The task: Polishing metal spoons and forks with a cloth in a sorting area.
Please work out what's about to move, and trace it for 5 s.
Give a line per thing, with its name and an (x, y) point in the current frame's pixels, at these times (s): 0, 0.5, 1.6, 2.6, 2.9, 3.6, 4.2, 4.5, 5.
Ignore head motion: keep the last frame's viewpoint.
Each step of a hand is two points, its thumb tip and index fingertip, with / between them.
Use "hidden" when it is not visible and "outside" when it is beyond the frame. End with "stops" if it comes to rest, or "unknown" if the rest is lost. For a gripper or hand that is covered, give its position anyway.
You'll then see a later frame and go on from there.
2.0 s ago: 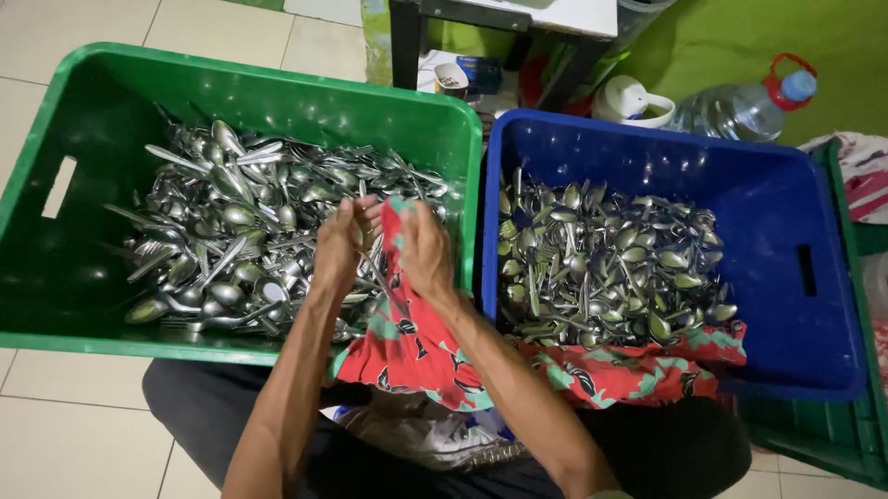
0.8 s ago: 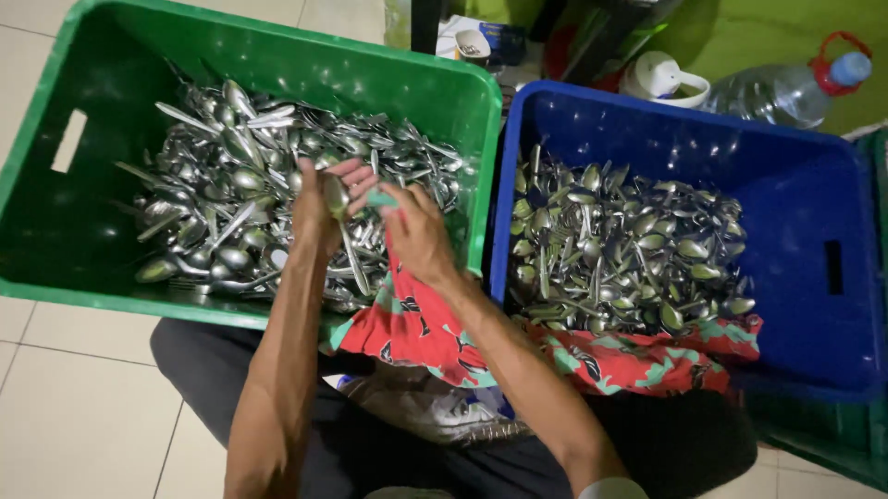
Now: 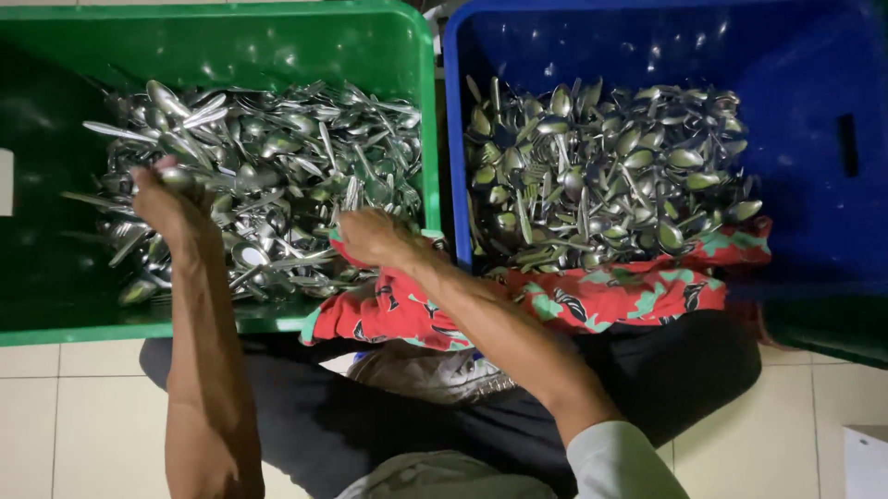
red floral cloth: (423, 312) (406, 288) (475, 487) (533, 323) (443, 288) (441, 276) (442, 271) (439, 275) (441, 280)
metal spoon: (178, 182) (256, 153) hidden hidden hidden hidden hidden hidden hidden
left hand: (137, 172)/(172, 159) (252, 158)/(284, 146) outside (527, 379)/(506, 288) (374, 269)/(371, 255) (312, 207)/(302, 211) (369, 170)/(371, 164) (377, 165)/(378, 168) (380, 171)/(380, 170)
right hand: (351, 233)/(352, 238) (332, 208)/(321, 192) outside (662, 167)/(646, 124) (375, 88)/(370, 87) (444, 88)/(428, 97) (442, 84)/(426, 96) (437, 89)/(423, 102) (433, 95)/(418, 107)

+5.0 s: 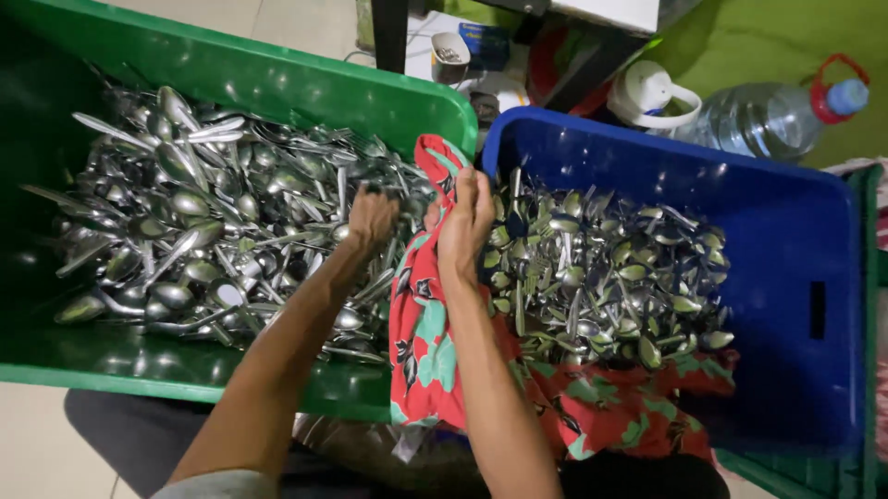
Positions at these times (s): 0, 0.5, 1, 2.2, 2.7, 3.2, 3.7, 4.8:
red floral cloth: (437, 347) (432, 350) (429, 357) (439, 375) (433, 368) (442, 364) (436, 365) (431, 357)
metal spoon: hidden hidden (326, 195) (346, 202) (349, 211) (351, 220) (343, 227) (348, 221)
left hand: (388, 214)/(388, 213) (391, 211)/(398, 196) (313, 226)/(307, 217) (327, 220)/(333, 246) (333, 224)/(334, 254) (336, 231)/(336, 258) (332, 232)/(335, 261) (335, 230)/(335, 253)
right hand: (470, 173)/(453, 179) (461, 171)/(446, 177) (420, 180)/(421, 176) (359, 225)/(350, 212) (391, 199)/(384, 183) (379, 209)/(365, 197) (376, 201)/(378, 192) (360, 204)/(371, 193)

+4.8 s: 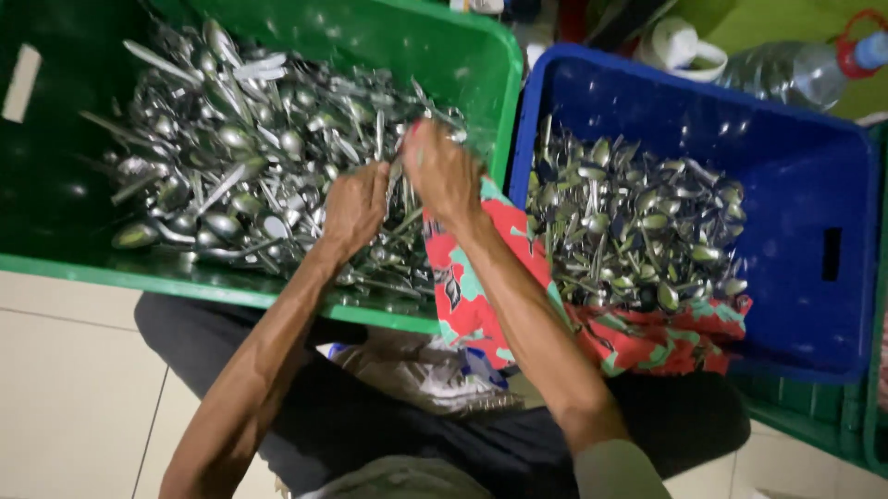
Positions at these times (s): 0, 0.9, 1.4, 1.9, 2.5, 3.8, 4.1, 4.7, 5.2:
red floral cloth: (469, 298) (470, 300) (478, 316) (471, 311) (471, 309) (471, 299) (472, 317) (468, 315) (470, 296)
metal spoon: (395, 166) (416, 154) (460, 119) (455, 122) (394, 122) (403, 166) (416, 156) (388, 182) (390, 177)
left hand: (384, 173)/(381, 198) (382, 173)/(390, 199) (452, 198)/(469, 213) (449, 198)/(448, 201) (400, 143)/(408, 111) (384, 183)/(390, 181) (390, 184)/(391, 165) (376, 179)/(383, 160) (365, 194)/(375, 170)
right hand: (408, 150)/(418, 140) (433, 139)/(440, 143) (489, 105)/(493, 114) (486, 116)/(493, 120) (411, 153)/(412, 171) (450, 131)/(450, 120) (394, 170)/(388, 165) (404, 161)/(398, 157) (436, 153)/(429, 154)

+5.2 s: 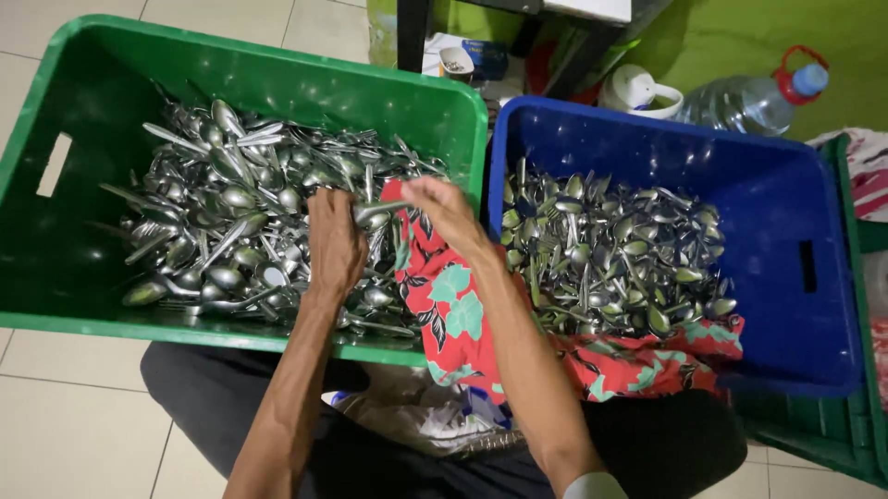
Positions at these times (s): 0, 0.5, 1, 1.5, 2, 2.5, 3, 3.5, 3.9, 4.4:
red floral cloth: (458, 319) (459, 331) (457, 334) (460, 330) (458, 336) (461, 336) (452, 323) (455, 339) (487, 297) (493, 304)
metal spoon: (372, 211) (396, 146) (401, 148) (394, 156) (349, 180) (380, 217) (361, 208) (371, 195) (310, 211) hidden
left hand: (349, 228)/(357, 205) (400, 195)/(435, 199) (415, 230)/(430, 250) (424, 243)/(423, 233) (369, 179)/(383, 167) (385, 228)/(387, 242) (356, 221)/(382, 233) (358, 222)/(375, 248) (311, 221)/(336, 227) (406, 217)/(406, 195)
right hand: (413, 185)/(408, 186) (448, 167)/(440, 172) (447, 162)/(449, 164) (439, 164)/(435, 164) (388, 194)/(387, 191) (383, 191)/(371, 181) (421, 178)/(416, 170) (365, 210)/(365, 206) (385, 227)/(387, 219) (389, 288)/(396, 278)

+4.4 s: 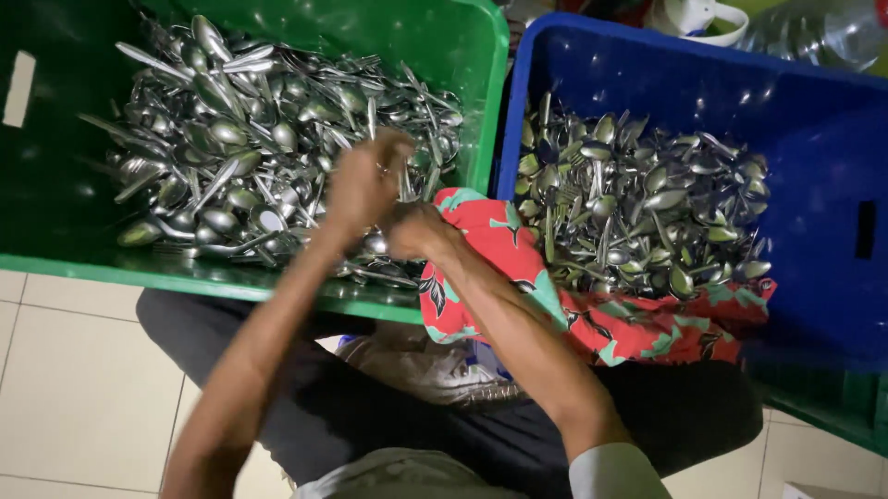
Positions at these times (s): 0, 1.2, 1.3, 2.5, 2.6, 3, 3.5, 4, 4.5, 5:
red floral cloth: (502, 263) (511, 266) (509, 262) (510, 266) (514, 267) (512, 267) (508, 261) (468, 277) (459, 288) (461, 282)
metal spoon: hidden hidden hidden hidden hidden hidden hidden (354, 129) (366, 148) (373, 144)
left hand: (409, 168)/(409, 142) (367, 136)/(363, 128) (384, 167)/(378, 138) (393, 167)/(388, 146) (386, 160)/(379, 152) (373, 155)/(370, 140) (361, 150)/(355, 134) (339, 161)/(344, 166) (352, 169)/(359, 186) (352, 171)/(363, 187)
right hand: (393, 243)/(401, 232) (392, 250)/(393, 252) (392, 250)/(395, 251) (392, 253)/(394, 256) (392, 253)/(393, 255) (389, 253)/(382, 255) (374, 231)/(373, 234) (413, 135)/(419, 101) (388, 133)/(380, 119) (391, 130)/(393, 115)

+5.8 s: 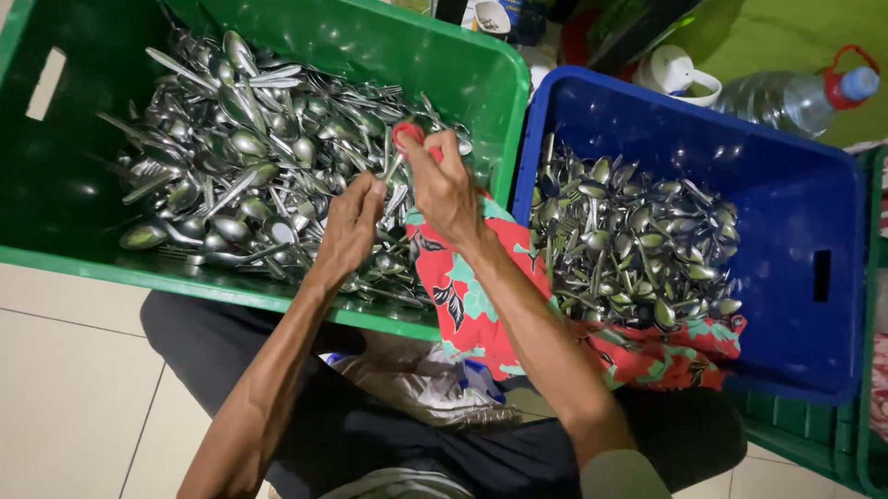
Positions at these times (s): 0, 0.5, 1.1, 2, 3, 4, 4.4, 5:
red floral cloth: (469, 305) (470, 295) (477, 289) (472, 312) (470, 293) (476, 282) (478, 291) (533, 299)
metal spoon: (394, 166) (403, 189) (381, 145) (394, 138) (402, 154) (346, 176) (392, 136) (388, 178)
left hand: (380, 185)/(386, 208) (390, 200)/(380, 213) (358, 163)/(325, 145) (352, 146)/(395, 175) (392, 190)/(397, 181) (308, 164)/(288, 184) (387, 122)/(380, 161) (373, 114)/(375, 135)
right hand: (413, 155)/(399, 135) (435, 137)/(420, 126) (450, 134)/(446, 129) (388, 186)/(373, 171) (466, 132)/(465, 108) (468, 126)/(465, 131) (399, 154)/(396, 150) (427, 216)/(406, 224)

